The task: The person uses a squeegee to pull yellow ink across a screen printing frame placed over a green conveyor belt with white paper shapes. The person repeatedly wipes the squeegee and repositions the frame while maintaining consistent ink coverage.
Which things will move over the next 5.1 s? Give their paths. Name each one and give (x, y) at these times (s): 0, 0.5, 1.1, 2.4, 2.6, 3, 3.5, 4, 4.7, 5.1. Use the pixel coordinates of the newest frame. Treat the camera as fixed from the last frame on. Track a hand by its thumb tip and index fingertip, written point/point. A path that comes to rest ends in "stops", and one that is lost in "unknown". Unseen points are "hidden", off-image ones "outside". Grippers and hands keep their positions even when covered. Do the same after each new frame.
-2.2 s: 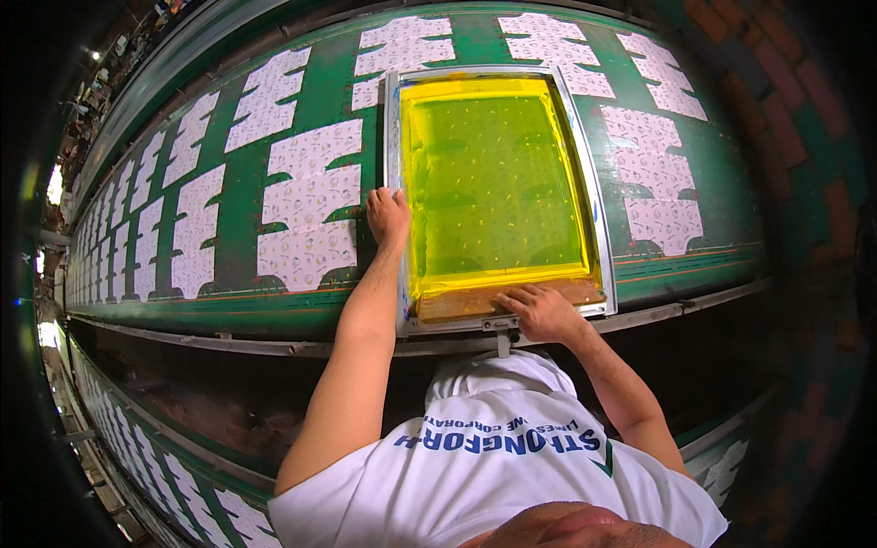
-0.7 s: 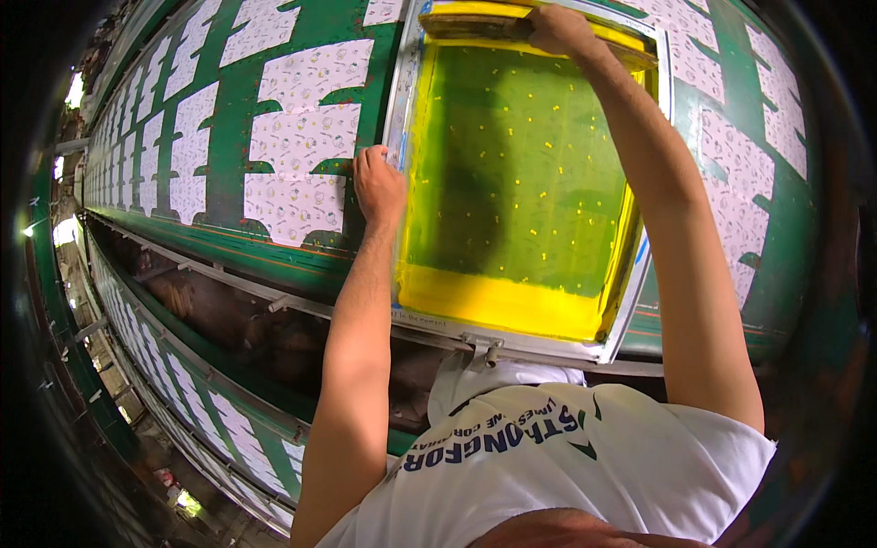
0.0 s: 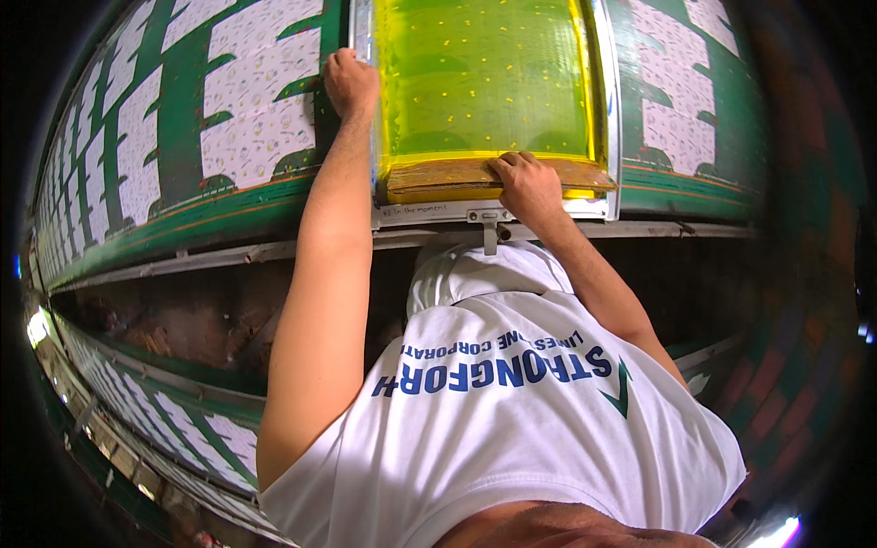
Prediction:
metal screen printing frame with yellow mesh: (486, 75) (487, 63) (493, 59) (614, 53) (653, 75) (664, 94) (671, 102) (654, 95) (657, 96) (652, 101)
wooden squeegee: (500, 177) (501, 192) (426, 213) (426, 213) (426, 213) (426, 213) (426, 213) (680, 200) (665, 84) (653, 12)
left hand: (356, 60)/(352, 53) (370, 55)/(349, 55) (352, 62)/(334, 60) (461, 24)/(441, 22) (538, 44)/(523, 39) (576, 64)/(564, 59) (576, 65)/(564, 59) (584, 62)/(575, 59) (580, 64)/(575, 63) (583, 67)/(578, 66)
right hand: (508, 180)/(495, 166) (504, 201)/(493, 185) (589, 154)/(597, 138) (688, 153)/(697, 137) (708, 166)/(716, 152) (709, 174)/(715, 160) (715, 176)/(726, 161) (687, 217)/(683, 199) (670, 92)/(667, 85) (654, 11)/(652, 11)

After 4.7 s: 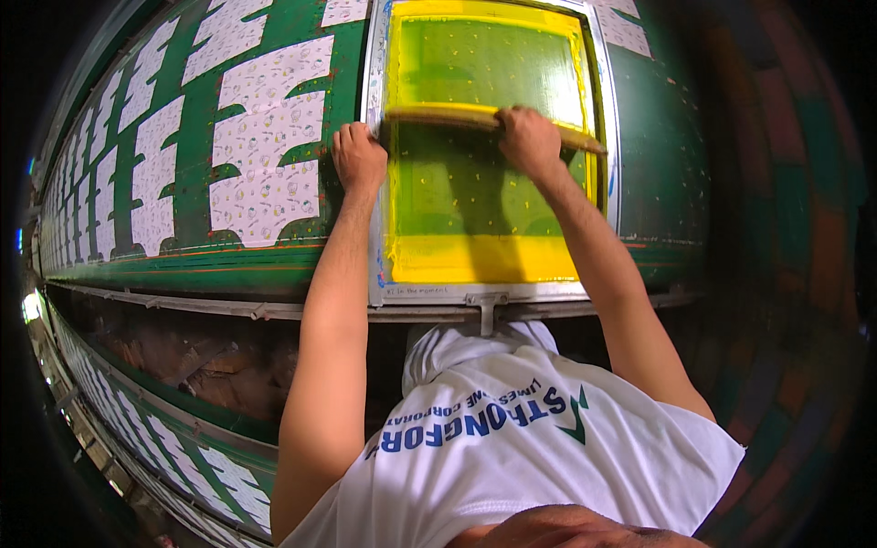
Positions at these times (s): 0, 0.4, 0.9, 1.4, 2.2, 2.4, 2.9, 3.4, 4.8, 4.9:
wooden squeegee: (496, 121) (498, 30) (494, 28) (500, 31) (482, 192) (493, 236) (498, 235) (512, 103) (530, 141) (533, 162)
right hand: (505, 130)/(502, 121) (498, 28)/(499, 28) (502, 31)/(500, 25) (483, 11)/(483, 9) (489, 193)/(485, 189) (506, 243)/(495, 234) (510, 246)/(505, 238) (520, 108)/(518, 101) (534, 145)/(535, 144) (538, 170)/(540, 167)

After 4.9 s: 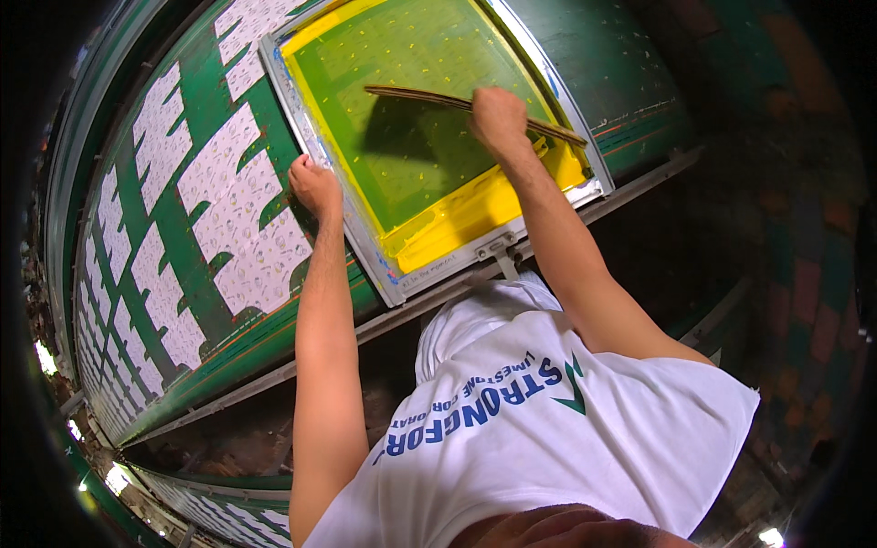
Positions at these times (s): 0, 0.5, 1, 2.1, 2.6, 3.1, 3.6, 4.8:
metal screen printing frame with yellow mesh: (428, 116) (430, 116) (431, 121) (421, 102) (424, 102) (423, 95) (416, 100) (517, 85)
wooden squeegee: (477, 108) (492, 202) (498, 197) (494, 234) stops
left hand: (309, 162)/(305, 157) (328, 150)/(314, 146) (341, 161)/(320, 156) (324, 178)/(312, 179) (330, 173)/(319, 177) (321, 178)/(323, 181) (314, 191)/(313, 187) (656, 166)/(657, 174)
right hand: (481, 111)/(482, 107) (499, 205)/(492, 200) (511, 200)/(500, 195) (517, 252)/(490, 246) (498, 242)/(491, 234) (504, 215)/(504, 213) (603, 132)/(597, 129) (633, 166)/(628, 159)

